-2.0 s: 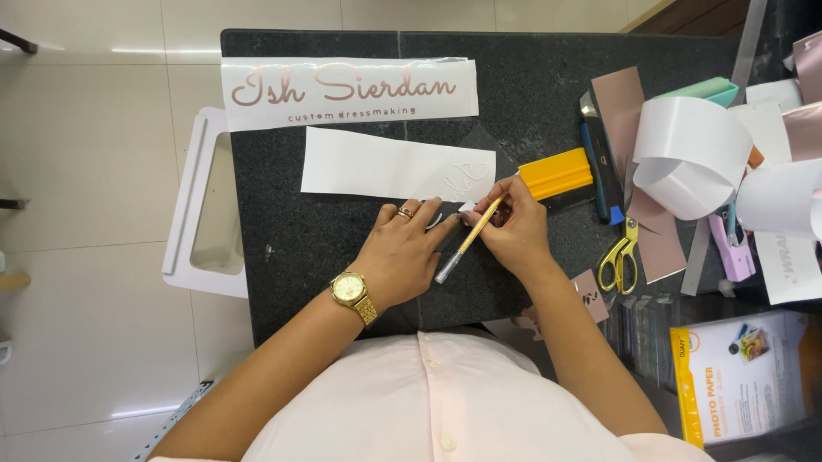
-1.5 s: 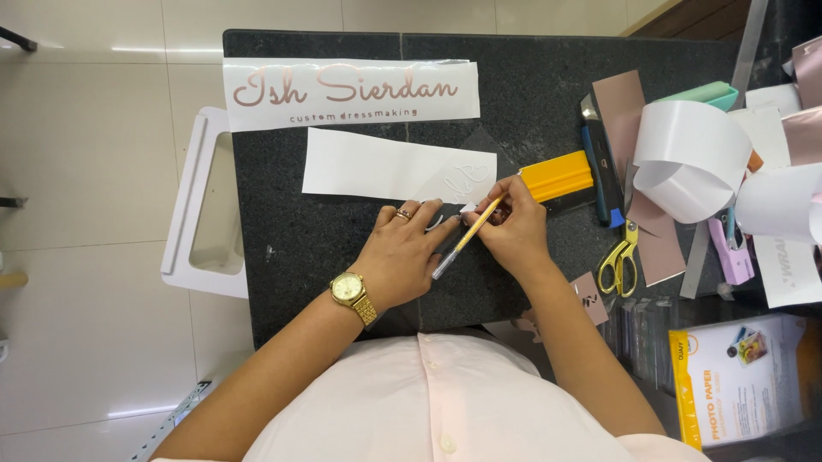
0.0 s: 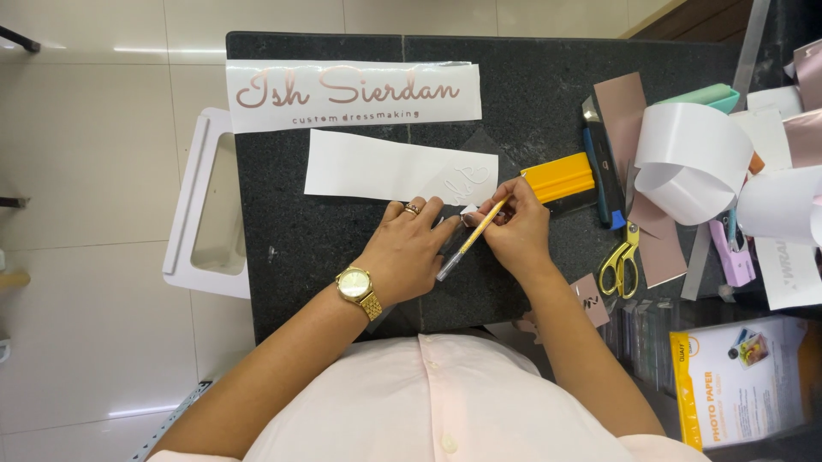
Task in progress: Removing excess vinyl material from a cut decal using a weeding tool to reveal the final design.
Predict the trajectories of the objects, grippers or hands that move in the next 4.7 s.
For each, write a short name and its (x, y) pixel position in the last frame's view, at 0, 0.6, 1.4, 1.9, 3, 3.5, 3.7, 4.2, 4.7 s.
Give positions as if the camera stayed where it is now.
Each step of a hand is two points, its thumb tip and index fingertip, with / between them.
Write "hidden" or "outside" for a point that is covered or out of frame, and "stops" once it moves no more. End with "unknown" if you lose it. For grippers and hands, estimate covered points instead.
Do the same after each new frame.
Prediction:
left hand: (436, 258)/(455, 222) (435, 256)/(454, 221) (435, 258)/(455, 220) (435, 258)/(454, 222) (437, 259)/(456, 219) (436, 260)/(455, 220) (436, 259)/(454, 221) (434, 257)/(453, 224) (452, 239)/(454, 222)

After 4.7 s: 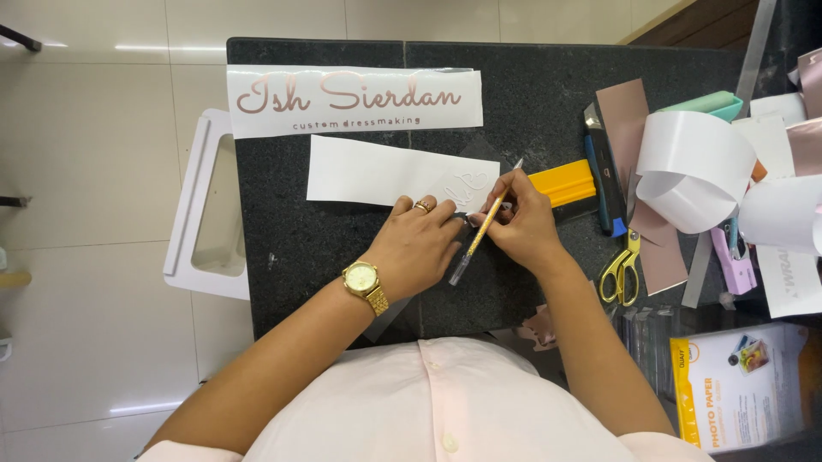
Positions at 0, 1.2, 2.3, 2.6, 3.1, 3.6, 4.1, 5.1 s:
yellow weeding pen: (487, 222) (479, 240) (483, 245) stops
clear transfer sheet with lettering: (432, 234) (411, 248) stops
small excess vinyl scrap: (471, 217) (469, 235) stops
left hand: (452, 246)/(455, 229) (457, 250)/(455, 245) stops
right hand: (474, 218)/(495, 198) (469, 239)/(487, 219) (472, 236)/(495, 226) (473, 237)/(500, 224) (469, 238)/(495, 223) (470, 238)/(496, 226) (475, 239)/(501, 227) (476, 236)/(502, 224)

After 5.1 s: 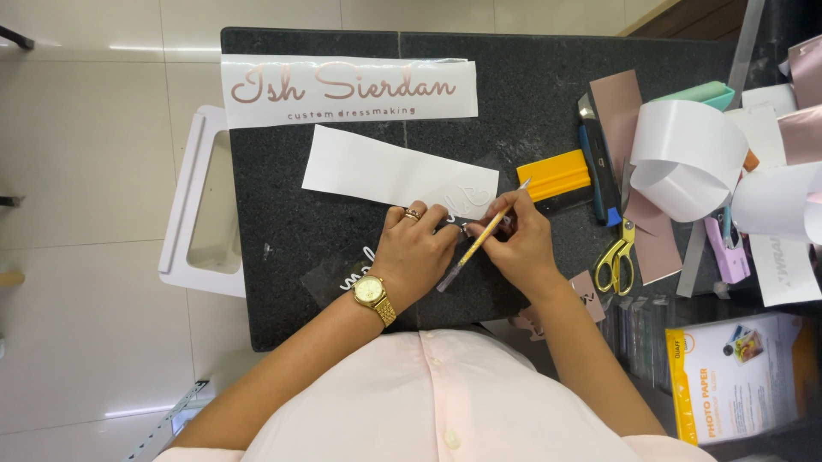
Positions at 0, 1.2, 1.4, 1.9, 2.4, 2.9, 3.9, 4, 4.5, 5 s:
yellow weeding pen: (483, 236) (477, 239) (477, 238) (479, 239) (481, 238) (483, 238) (549, 312) (560, 307) (625, 287) (563, 194)
left hand: (453, 238)/(453, 234) (453, 239)/(454, 234) (453, 239)/(455, 234) (454, 239)/(453, 235) (453, 242)/(454, 233) (451, 242)/(453, 235) (449, 250)/(451, 225) (444, 253)/(448, 228) (413, 272)/(431, 253) (302, 254)/(264, 220)
right hand: (472, 226)/(498, 214) (467, 225)/(484, 215) (467, 225)/(484, 215) (468, 224)/(485, 212) (470, 225)/(489, 213) (472, 223)/(492, 212) (548, 302)/(581, 298) (552, 302)/(590, 297) (619, 273)/(670, 273) (555, 227)/(576, 236)

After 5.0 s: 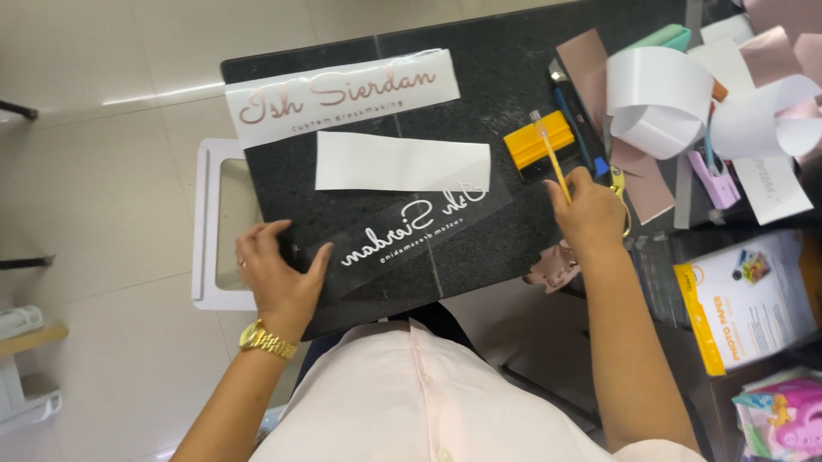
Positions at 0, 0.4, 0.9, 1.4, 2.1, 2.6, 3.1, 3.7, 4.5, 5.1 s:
clear transfer sheet with lettering: (411, 228) (378, 239) (389, 235) (438, 197) (412, 171) stops
left hand: (326, 248)/(288, 223) (299, 286)/(280, 274) (257, 260)/(303, 219) (326, 228)/(325, 197) (323, 157)/(332, 146) (302, 181)/(295, 148) (305, 175)/(288, 139) (312, 175)/(301, 147) (320, 178)/(306, 147) (327, 180)/(305, 146)
right hand: (548, 185)/(569, 190) (444, 232)/(447, 235) (355, 278)/(335, 249) (593, 171)/(619, 114) (505, 166)/(500, 170) (499, 176)/(503, 156) (498, 178)/(513, 152) (499, 171)/(512, 145) (489, 172)/(505, 147) (362, 223)/(373, 163)

